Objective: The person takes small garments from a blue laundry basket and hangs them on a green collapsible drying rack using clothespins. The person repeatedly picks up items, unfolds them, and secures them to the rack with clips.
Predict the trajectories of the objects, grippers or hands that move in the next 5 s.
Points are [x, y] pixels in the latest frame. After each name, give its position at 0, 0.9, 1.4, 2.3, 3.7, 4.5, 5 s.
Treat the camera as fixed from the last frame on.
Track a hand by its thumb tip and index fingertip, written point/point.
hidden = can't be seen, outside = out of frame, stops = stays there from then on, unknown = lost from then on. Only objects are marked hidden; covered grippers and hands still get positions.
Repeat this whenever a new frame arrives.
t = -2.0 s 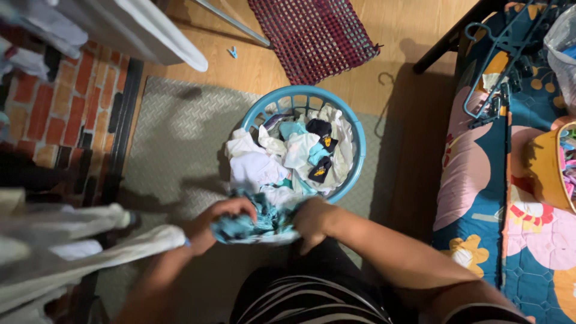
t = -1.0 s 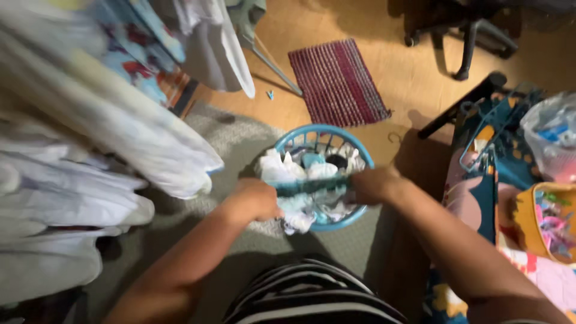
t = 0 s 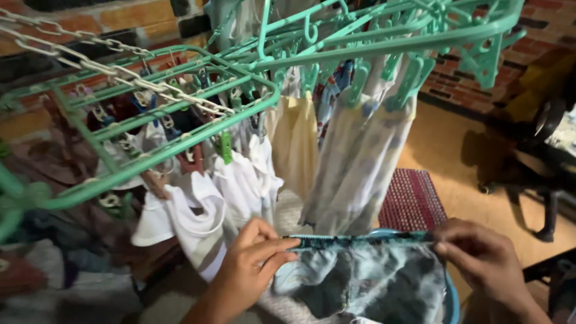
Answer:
blue patterned shorts: [360, 277] [422, 210] [353, 184] [347, 141] [346, 148] [347, 154] [344, 154]
left hand: [292, 260]/[294, 246] [404, 198]/[405, 192] [331, 155]/[325, 153] [338, 113]/[329, 103] [344, 78]/[348, 75] [344, 90]/[334, 81] [330, 111]/[335, 105]
right hand: [445, 253]/[442, 242] [455, 174]/[454, 171] [409, 147]/[407, 139] [361, 61]/[352, 82] [360, 81]/[357, 72] [358, 82]/[349, 74] [362, 69]/[353, 80]

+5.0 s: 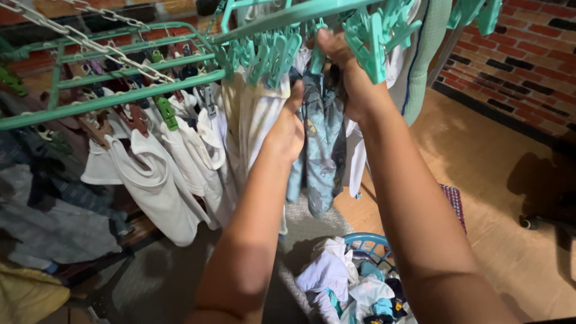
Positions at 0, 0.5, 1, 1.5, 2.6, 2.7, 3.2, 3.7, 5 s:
blue patterned shorts: [321, 140] [318, 130] [318, 154] [322, 151] [317, 149] [318, 151] [335, 158] [369, 158] [369, 158]
small cream-white shirt: hidden hidden hidden hidden hidden hidden hidden [330, 316] [272, 295]
left hand: [301, 87]/[312, 81] [302, 89]/[298, 78] [346, 115]/[324, 92] [336, 108]/[329, 94] [328, 82]/[317, 77] [327, 81]/[322, 78] [335, 82]/[329, 80] [298, 213]/[297, 207] [273, 292]/[267, 281]
right hand: [321, 37]/[317, 51] [319, 51]/[315, 45] [360, 58]/[343, 67] [360, 53]/[356, 41] [343, 50]/[342, 37] [343, 51]/[339, 41] [354, 76]/[352, 72] [381, 307]/[382, 300] [327, 304]/[325, 303]

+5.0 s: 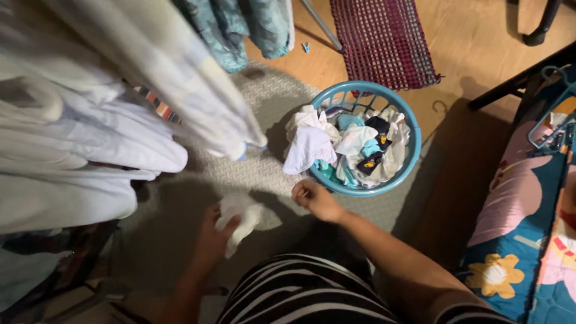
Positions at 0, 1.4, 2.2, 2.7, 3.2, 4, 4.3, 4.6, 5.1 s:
small cream-white shirt: [239, 219] outside outside outside outside [78, 320] outside outside outside
left hand: [236, 218]/[227, 208] outside outside outside outside outside outside outside outside
right hand: [296, 197]/[295, 197] outside outside outside outside [126, 242]/[124, 232] [132, 245]/[143, 240] [96, 288]/[82, 280] [39, 318]/[38, 301]

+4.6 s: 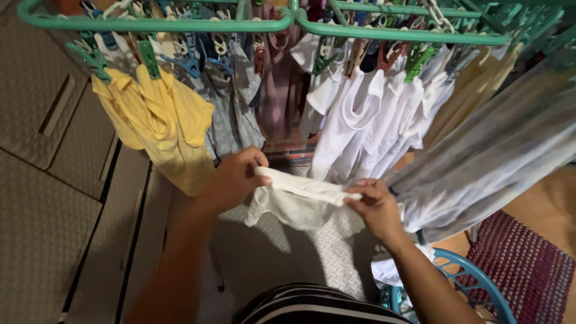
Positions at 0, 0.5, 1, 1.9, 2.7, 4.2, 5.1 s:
small cream-white shirt: [299, 200] [282, 199] [278, 188] [216, 174] [211, 156] [222, 165] [197, 173]
left hand: [269, 181]/[261, 172] [239, 169]/[238, 166] [221, 162]/[223, 162] [178, 144]/[184, 128] [206, 104]/[208, 103] [201, 103]/[206, 99] [177, 122]/[183, 121]
right hand: [347, 200]/[347, 191] [339, 185]/[340, 179] [347, 177]/[346, 166] [253, 136]/[257, 132] [216, 64]/[206, 61] [195, 83]/[193, 55] [186, 59]/[176, 52]

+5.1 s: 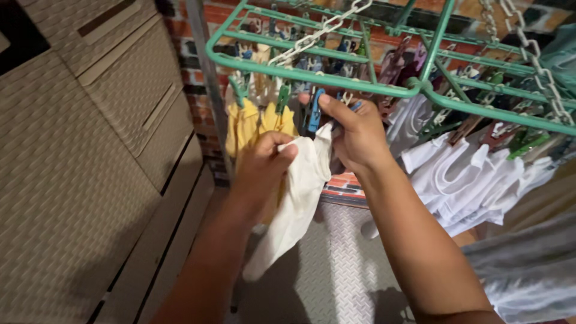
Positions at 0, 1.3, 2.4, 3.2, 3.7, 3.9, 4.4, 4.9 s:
left hand: [293, 148]/[295, 147] [335, 295]/[336, 287] outside outside outside outside outside outside
right hand: [325, 99]/[316, 90] outside outside outside outside outside outside outside

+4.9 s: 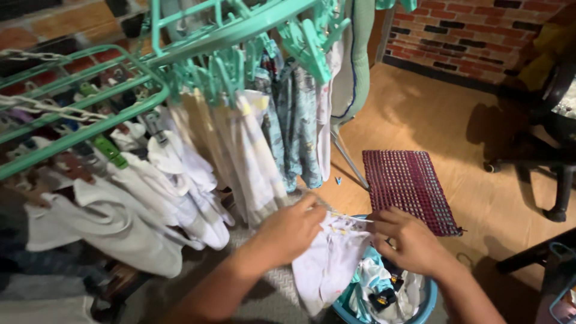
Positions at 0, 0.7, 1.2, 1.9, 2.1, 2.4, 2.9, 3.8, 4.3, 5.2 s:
pale lilac printed shorts: [328, 257] [371, 242] [376, 210] [355, 170] [363, 158] [344, 110] [332, 103] [321, 118] [337, 108] [324, 120]
left hand: [319, 225]/[323, 218] [332, 225]/[338, 217] [350, 190]/[343, 185] [342, 146]/[347, 138] [350, 113]/[342, 94] [326, 54]/[315, 46] [301, 48]/[289, 46] [298, 51]/[297, 51] [313, 78]/[302, 67] [305, 58]/[299, 49]
right hand: [377, 242]/[368, 229] [404, 208]/[395, 205] [407, 180]/[406, 174] [384, 112]/[381, 109] [373, 65]/[371, 60] [351, 3]/outside [344, 33]/[331, 25] [335, 55]/[332, 40] [368, 52]/[364, 33] [294, 29]/[297, 14]

